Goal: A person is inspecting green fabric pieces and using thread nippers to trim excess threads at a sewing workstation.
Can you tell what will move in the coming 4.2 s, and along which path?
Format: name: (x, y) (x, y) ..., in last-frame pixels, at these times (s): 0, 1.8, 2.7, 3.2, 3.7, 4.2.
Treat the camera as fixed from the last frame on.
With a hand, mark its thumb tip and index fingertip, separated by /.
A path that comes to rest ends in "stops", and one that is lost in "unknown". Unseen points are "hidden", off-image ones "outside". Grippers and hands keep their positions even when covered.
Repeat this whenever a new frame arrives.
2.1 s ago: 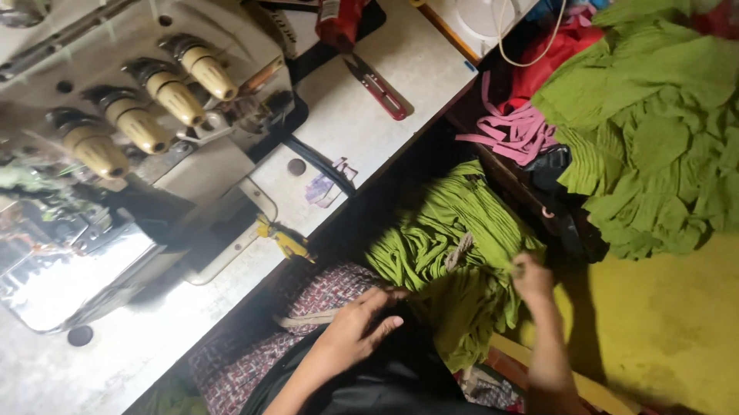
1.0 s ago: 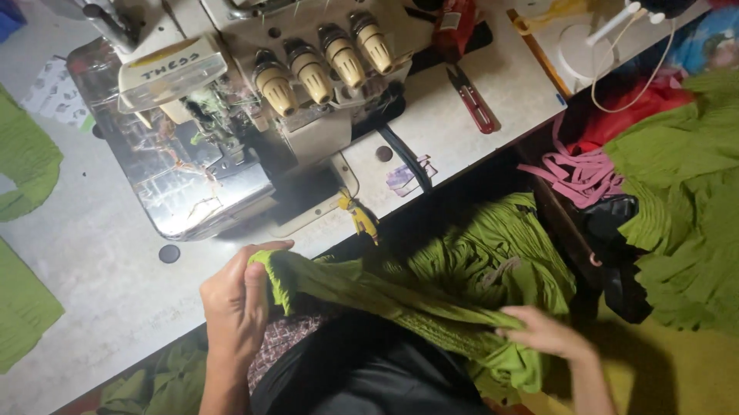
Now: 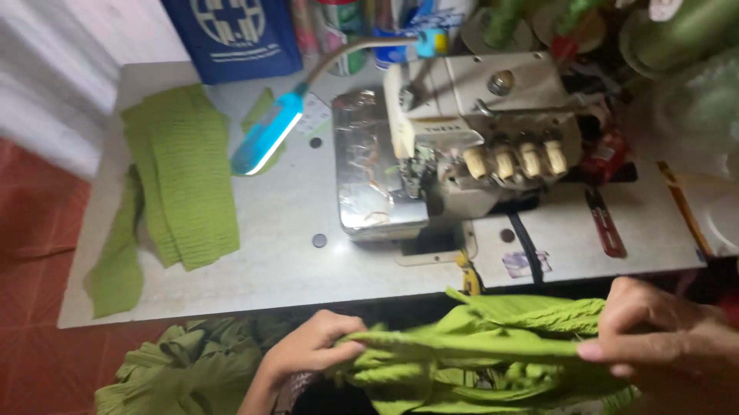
green smocked garment piece with straps: (462, 346) (384, 182) (373, 171) (380, 180) (360, 180) (360, 180)
long green ribbed fabric band: (191, 173) (191, 173) (191, 173) (191, 173) (190, 157) (184, 164)
left hand: (364, 343)/(355, 349) (326, 141)/(330, 101) (382, 204)/(388, 173) (358, 186)/(359, 154) (239, 212)/(186, 193) (183, 231)/(173, 236)
right hand: (597, 357)/(564, 343) (522, 374)/(513, 367) (391, 302)/(389, 308) (424, 314)/(447, 307) (386, 341)/(364, 320) (299, 303)/(280, 276)

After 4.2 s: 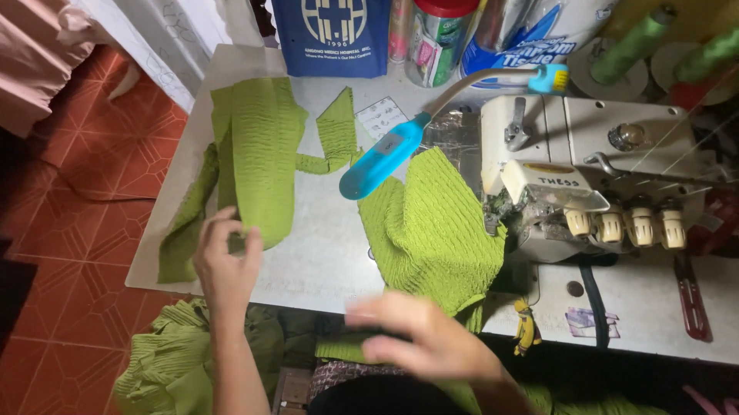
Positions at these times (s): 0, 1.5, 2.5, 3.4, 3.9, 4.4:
green smocked garment piece with straps: (433, 231) (433, 231) (422, 187) (430, 203) (431, 204) (427, 209)
long green ribbed fabric band: (263, 161) (431, 316) (439, 291) (456, 280) stops
left hand: (256, 233)/(247, 236) (475, 263)/(471, 258) (492, 243)/(466, 235) (501, 278)/(499, 234) (483, 357)/(471, 331) (486, 340)/(478, 340)
right hand: (368, 345)/(350, 308) (442, 356)/(439, 338) (454, 329)/(457, 336) (477, 332)/(478, 343) (491, 336)/(478, 335) (484, 335)/(476, 317)

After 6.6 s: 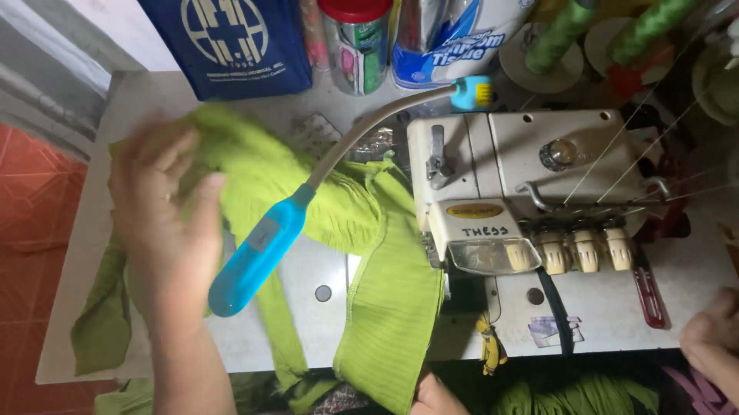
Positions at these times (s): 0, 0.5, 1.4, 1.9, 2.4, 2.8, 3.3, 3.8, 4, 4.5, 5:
green smocked garment piece with straps: (300, 196) (322, 233) (313, 229) (313, 228) (310, 224) (312, 227) (313, 234) (310, 239) (308, 237) (305, 233) (313, 260)
long green ribbed fabric band: hidden (392, 282) (400, 297) (398, 291) (394, 279) (392, 271) (391, 266) (389, 251) (385, 247) (387, 238) (390, 243)
left hand: (236, 188)/(202, 147) (377, 409)/(379, 401) outside outside outside outside/(425, 414) outside (440, 408)/outside (438, 398)/(416, 410) (378, 379)/(365, 341) (295, 352)/(287, 316)

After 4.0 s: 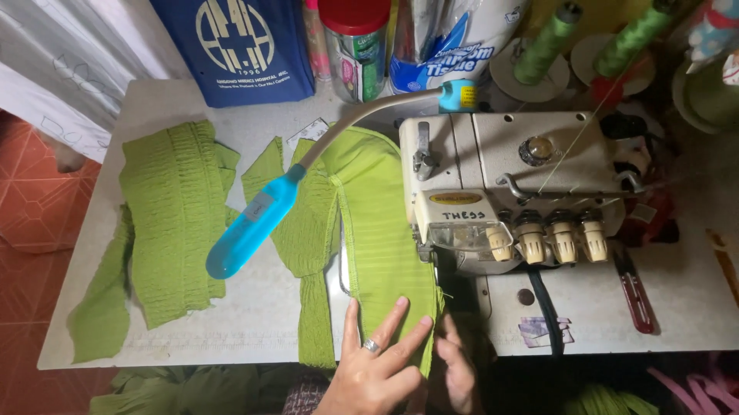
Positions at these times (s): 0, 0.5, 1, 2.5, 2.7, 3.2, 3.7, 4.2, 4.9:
green smocked garment piece with straps: (306, 225) (303, 222) (310, 243) (318, 238) (319, 237) (311, 235) (295, 226) (281, 229) (264, 240)
long green ribbed fabric band: (379, 236) (381, 228) (384, 235) (381, 228) (382, 222) (373, 193) (359, 171) (346, 185) (330, 228)
red thread nippers: (634, 292) (634, 292) (634, 292) (634, 292) (634, 292) (634, 292) (634, 292) (617, 308) hidden
left hand: (423, 373)/(402, 387) (369, 362)/(357, 325) (288, 321)/(282, 285) (414, 344)/(428, 323) (407, 333)/(423, 318) (383, 294)/(411, 280) (380, 265)/(406, 236) (350, 246)/(375, 197) (343, 288)/(353, 248)
right hand: (437, 338)/(430, 298) (428, 328)/(405, 302) (415, 339)/(418, 322) (432, 336)/(427, 362) (432, 320)/(424, 345) (428, 279)/(428, 319) (584, 294)/(583, 299) (632, 321)/(626, 307) (403, 265)/(404, 261)

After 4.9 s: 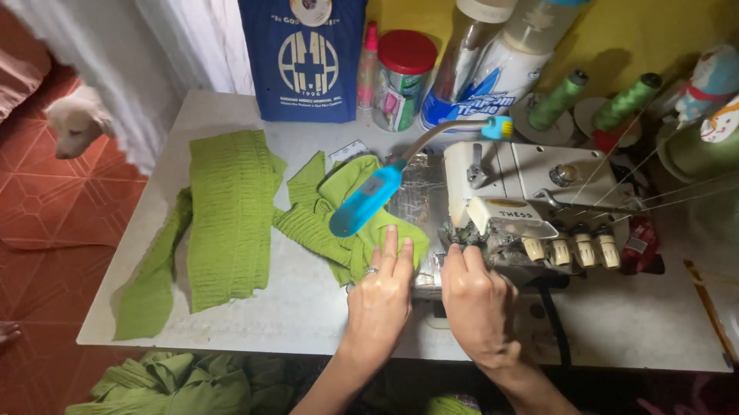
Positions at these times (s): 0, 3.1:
green smocked garment piece with straps: (329, 231) (409, 244)
long green ribbed fabric band: (387, 225) (292, 258)
left hand: (393, 278)/(406, 243) (394, 171)/(393, 154)
right hand: (452, 257)/(453, 254) outside

